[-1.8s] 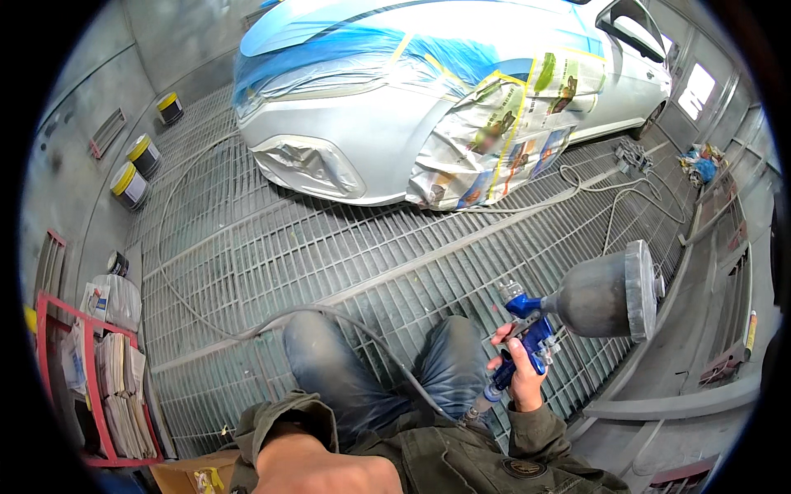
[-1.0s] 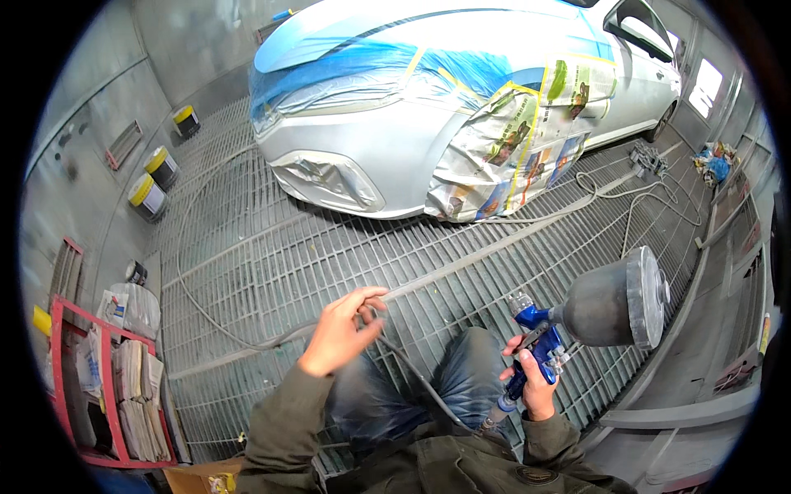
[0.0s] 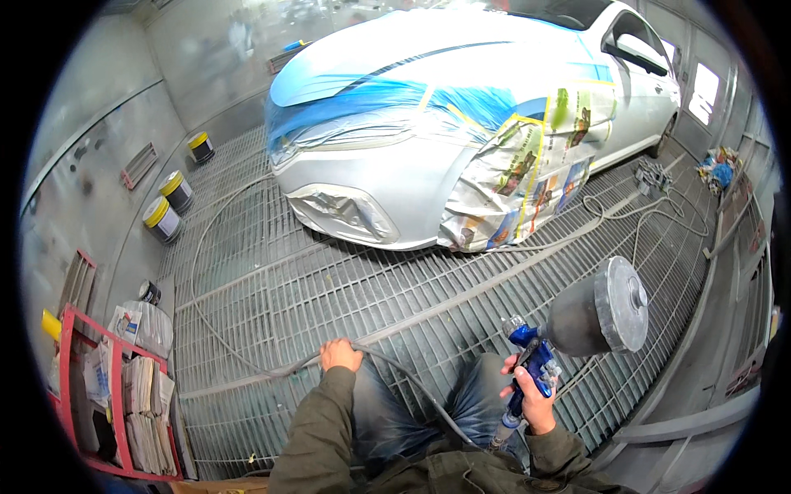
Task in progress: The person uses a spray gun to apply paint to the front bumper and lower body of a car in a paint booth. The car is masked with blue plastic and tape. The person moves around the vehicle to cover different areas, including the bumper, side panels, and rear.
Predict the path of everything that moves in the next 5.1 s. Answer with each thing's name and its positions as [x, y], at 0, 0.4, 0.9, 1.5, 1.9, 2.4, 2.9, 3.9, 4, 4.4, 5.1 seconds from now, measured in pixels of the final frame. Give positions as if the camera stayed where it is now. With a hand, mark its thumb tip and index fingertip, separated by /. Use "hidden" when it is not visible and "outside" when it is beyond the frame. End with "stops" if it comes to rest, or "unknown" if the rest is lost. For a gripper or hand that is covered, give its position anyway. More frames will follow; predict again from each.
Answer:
blue spray gun with gray cup: [554, 330] [549, 329] [536, 336] [536, 337] [538, 338] [541, 335] [561, 326] [541, 313] [543, 313] [556, 325] [542, 360]
right hand: [520, 369]/[517, 356] [514, 372]/[512, 358] [503, 377]/[502, 362] [504, 379]/[503, 363] [505, 378]/[503, 362] [507, 377]/[506, 362] [523, 368]/[519, 355] [512, 355]/[510, 345] [514, 355]/[511, 345] [520, 365]/[517, 354] [504, 393]/[505, 372]

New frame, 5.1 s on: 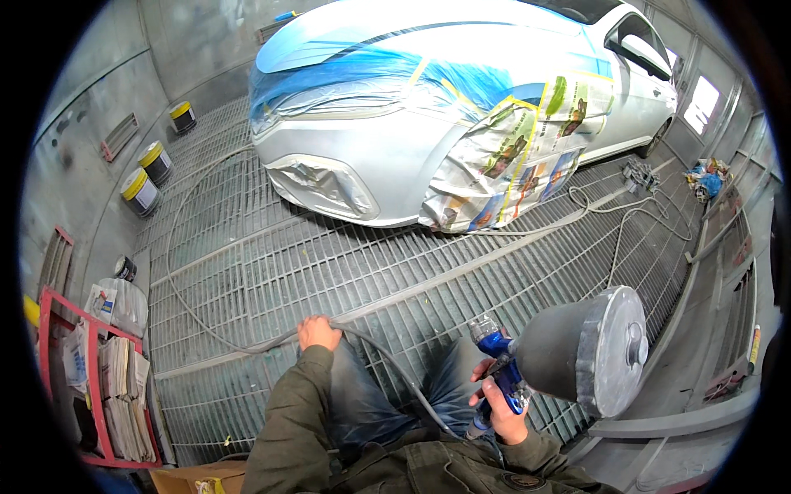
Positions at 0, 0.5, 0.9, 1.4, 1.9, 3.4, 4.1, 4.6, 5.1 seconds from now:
blue spray gun with gray cup: [525, 351] [515, 362] [574, 342] [633, 318] [629, 327] [547, 328] [541, 326] stops
right hand: [485, 383]/[487, 362] [477, 394]/[485, 358] [526, 373]/[535, 339] [592, 348]/[580, 336] [589, 363]/[579, 348] [514, 368]/[505, 355] stops

